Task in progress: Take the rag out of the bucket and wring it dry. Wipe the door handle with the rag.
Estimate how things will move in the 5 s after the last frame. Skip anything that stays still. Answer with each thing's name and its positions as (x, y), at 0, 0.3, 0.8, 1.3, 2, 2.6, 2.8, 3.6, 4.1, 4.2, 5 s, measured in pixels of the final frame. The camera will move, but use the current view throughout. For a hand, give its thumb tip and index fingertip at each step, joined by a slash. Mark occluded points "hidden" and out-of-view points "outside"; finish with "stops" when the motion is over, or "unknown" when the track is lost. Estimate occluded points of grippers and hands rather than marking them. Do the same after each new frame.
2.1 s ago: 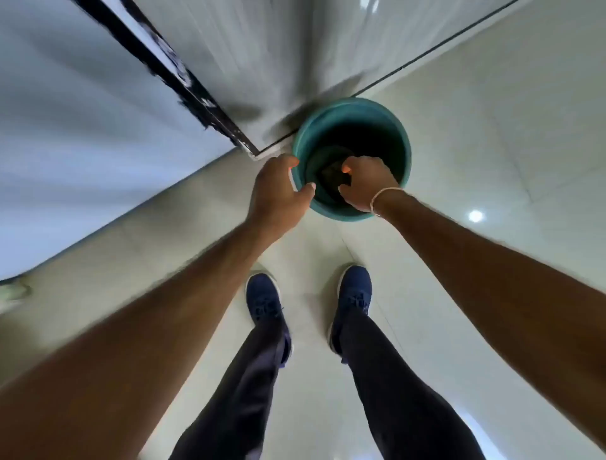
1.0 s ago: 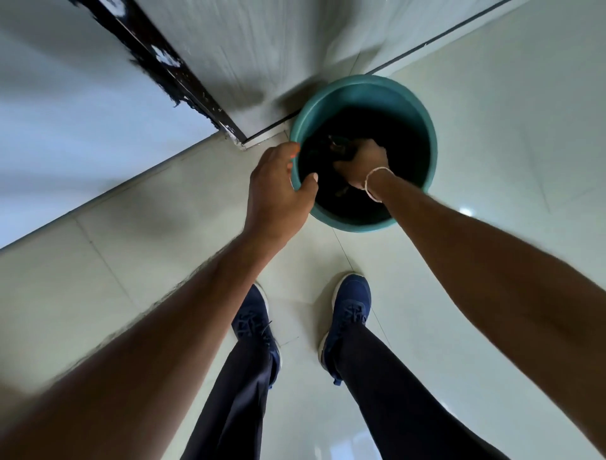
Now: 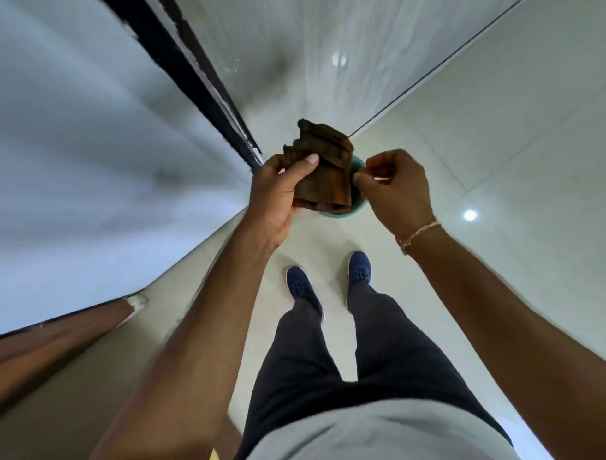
brown rag: (322, 168) (297, 167) (270, 173) (196, 269) outside outside outside outside outside outside outside
left hand: (317, 161)/(310, 160) (237, 146)/(288, 168) (272, 207)/(257, 182) (149, 309)/(146, 297) outside outside outside outside outside outside outside
right hand: (359, 172)/(367, 167) (294, 175)/(311, 157) (266, 173)/(273, 164) (211, 255)/(202, 241) outside outside outside outside outside outside outside

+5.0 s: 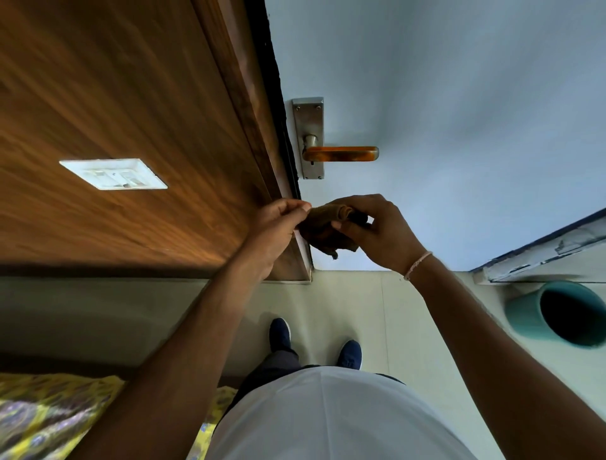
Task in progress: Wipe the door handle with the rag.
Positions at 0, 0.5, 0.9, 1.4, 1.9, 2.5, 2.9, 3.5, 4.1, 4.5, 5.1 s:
brown rag: (329, 228) (325, 212) (311, 193) (340, 141) (335, 146) (345, 145) (339, 146) (339, 147) (330, 150) (316, 149) (317, 151)
left hand: (306, 205)/(312, 205) (297, 201)/(301, 194) (273, 185)/(278, 176) (272, 181)/(252, 131) (276, 186)/(247, 134) (275, 187)/(249, 133) (279, 189)/(250, 133) stops
right hand: (339, 221)/(331, 208) (330, 190)/(334, 189) (319, 197)/(319, 185) (354, 156)/(354, 120) (334, 180)/(335, 145) (319, 148)/(320, 142) (314, 152)/(313, 145) (332, 157)/(330, 138) (333, 154)/(318, 142) (304, 155)/(295, 144) (307, 151)/(300, 146)

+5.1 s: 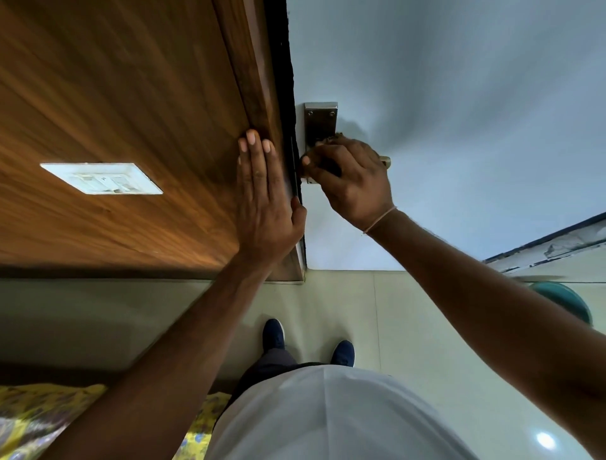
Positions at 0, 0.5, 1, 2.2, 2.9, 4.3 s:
brown rag: (329, 159) (328, 158) (332, 162) (378, 197) (349, 172) (317, 170)
left hand: (291, 195)/(258, 144) (294, 196)/(259, 144) (298, 197)/(259, 146) (304, 197)/(258, 147) (302, 196)/(258, 148) (283, 200)/(259, 144)
right hand: (319, 160)/(312, 154) (319, 159)/(312, 149) (335, 161)/(335, 146) (394, 194)/(380, 191) (348, 192)/(353, 169) (324, 194)/(328, 169)

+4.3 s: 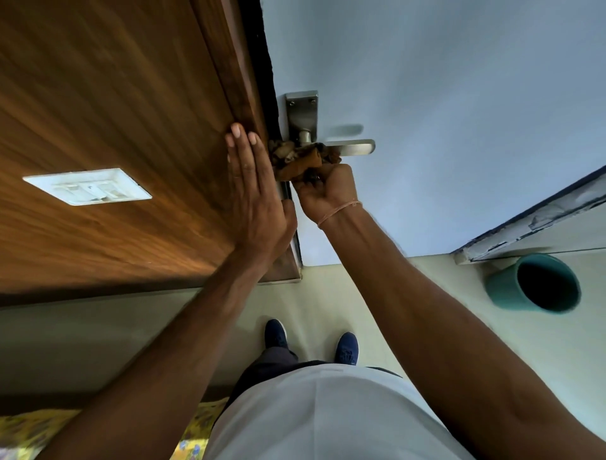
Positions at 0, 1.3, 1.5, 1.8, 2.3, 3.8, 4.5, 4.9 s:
brown rag: (303, 160) (330, 137) (341, 139) (323, 141) (309, 149) (314, 147) (313, 146) (301, 154)
right hand: (313, 183)/(314, 159) (311, 152)/(299, 137) (336, 150)/(322, 130) (300, 144)/(294, 139) (313, 144)/(322, 125) (310, 149)/(301, 147) (317, 146)/(298, 145) (302, 150)/(294, 142)

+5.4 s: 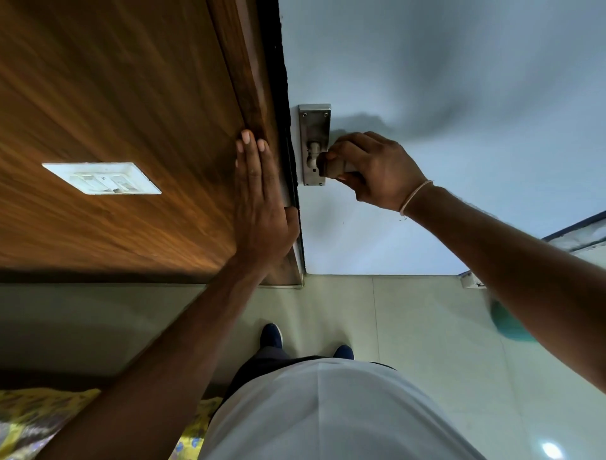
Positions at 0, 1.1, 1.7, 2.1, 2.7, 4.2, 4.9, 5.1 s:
brown rag: (332, 165) (339, 174) (322, 172) (320, 170) (327, 170) (304, 163) (368, 151) (331, 153)
right hand: (335, 165)/(333, 148) (345, 193)/(345, 157) (315, 195)/(314, 169) (321, 192)/(323, 161) (327, 188)/(330, 166) (304, 183)/(306, 159) (362, 166)/(372, 133) (337, 164)/(338, 140)

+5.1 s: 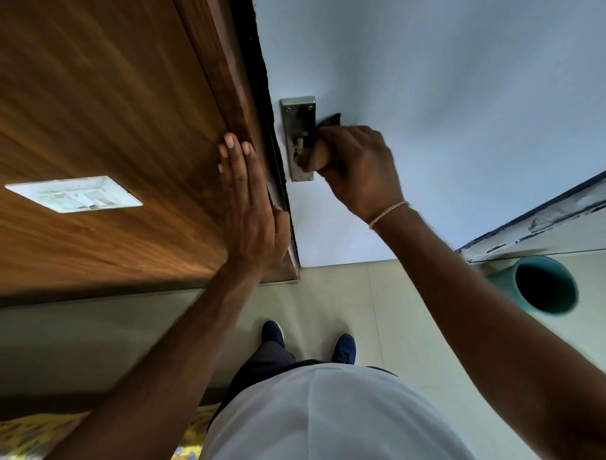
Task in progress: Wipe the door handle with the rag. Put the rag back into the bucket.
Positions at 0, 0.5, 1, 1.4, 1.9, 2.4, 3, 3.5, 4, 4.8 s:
brown rag: (319, 148) (298, 134) (317, 155) (323, 158) (362, 153) (381, 204) (418, 214) (454, 286) (574, 325) outside
left hand: (275, 206)/(240, 147) (270, 204)/(242, 147) (275, 204)/(241, 147) (275, 205)/(242, 147) (277, 205)/(241, 148) (339, 219)/(312, 166) (393, 205)/(395, 218) (443, 265)/(449, 277) (562, 322)/(547, 312) outside
right hand: (327, 159)/(326, 133) (282, 156)/(287, 169) (312, 161)/(306, 160) (323, 159)/(319, 157) (353, 152)/(365, 152) (380, 204)/(391, 193) (407, 219)/(435, 197) (457, 309)/(461, 297) (571, 372)/(586, 367) outside

